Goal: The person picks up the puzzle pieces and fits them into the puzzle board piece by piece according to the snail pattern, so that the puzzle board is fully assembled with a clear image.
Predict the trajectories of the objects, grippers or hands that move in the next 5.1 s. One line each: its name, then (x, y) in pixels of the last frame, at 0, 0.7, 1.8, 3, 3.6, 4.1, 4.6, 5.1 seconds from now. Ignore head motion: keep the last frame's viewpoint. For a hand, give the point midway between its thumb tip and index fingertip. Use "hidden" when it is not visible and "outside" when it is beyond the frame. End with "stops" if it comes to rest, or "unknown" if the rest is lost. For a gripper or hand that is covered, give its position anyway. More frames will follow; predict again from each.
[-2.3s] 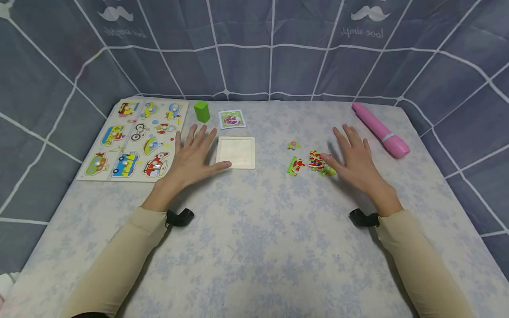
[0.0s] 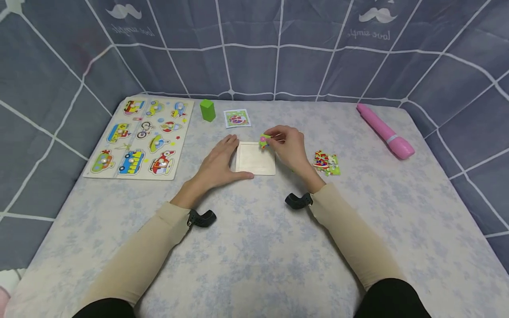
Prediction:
green puzzle piece with pink flower: (264, 141) (245, 149) stops
white and green puzzle piece with red tab: (333, 160) (333, 160) hidden (333, 159) (307, 154) (268, 157) stops
right hand: (263, 136) (245, 149) (307, 144) (332, 155) (305, 149) (268, 150) (266, 156) (262, 158)

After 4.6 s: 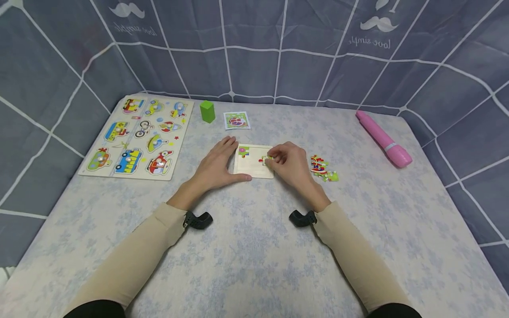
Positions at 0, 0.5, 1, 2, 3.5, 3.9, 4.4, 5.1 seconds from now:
red and yellow patterned puzzle piece: (317, 161) (317, 161) (317, 161) (318, 162) (269, 154) (256, 158) stops
right hand: (265, 158) (261, 161) (262, 161) (316, 160) (271, 151) (256, 154) (255, 157) (272, 151)

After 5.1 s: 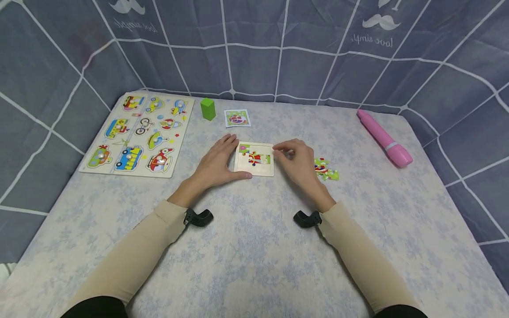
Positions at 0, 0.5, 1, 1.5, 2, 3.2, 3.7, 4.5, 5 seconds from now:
light green corner puzzle piece: (333, 175) (333, 175) (333, 175) (338, 171) (334, 163) (268, 148) (266, 150) stops
right hand: (273, 150) (311, 157) (329, 163) (333, 173) (331, 159) (267, 141) (260, 147) (260, 153) (258, 155)

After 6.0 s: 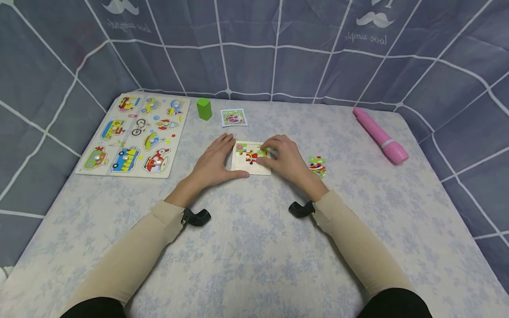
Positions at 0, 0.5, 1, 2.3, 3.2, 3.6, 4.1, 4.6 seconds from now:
red striped puzzle piece with green edge: (317, 167) (317, 167) (318, 166) (260, 162) (251, 165) stops
right hand: (257, 155) (300, 148) (316, 161) (264, 158) (244, 167) (248, 169) stops

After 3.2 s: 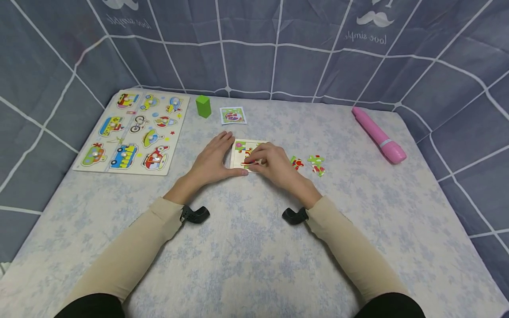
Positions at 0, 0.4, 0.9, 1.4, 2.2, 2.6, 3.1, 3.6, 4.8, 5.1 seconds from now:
green puzzle piece with small red tip: (316, 159) (316, 159) (316, 159) (316, 159) (316, 159) (316, 160) (315, 161) (313, 156) (312, 156) (290, 150)
right hand: (243, 165) (247, 167) (248, 168) (248, 168) (309, 157) (316, 159) (315, 161) (315, 157) (312, 151) (286, 144)

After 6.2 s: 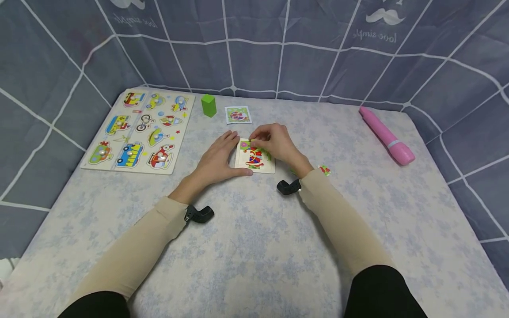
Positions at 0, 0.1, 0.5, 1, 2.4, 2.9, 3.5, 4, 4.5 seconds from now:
right hand: (247, 141) (247, 141) (249, 143) (251, 152) (251, 150) (258, 155) (312, 158) (322, 171) (326, 169)

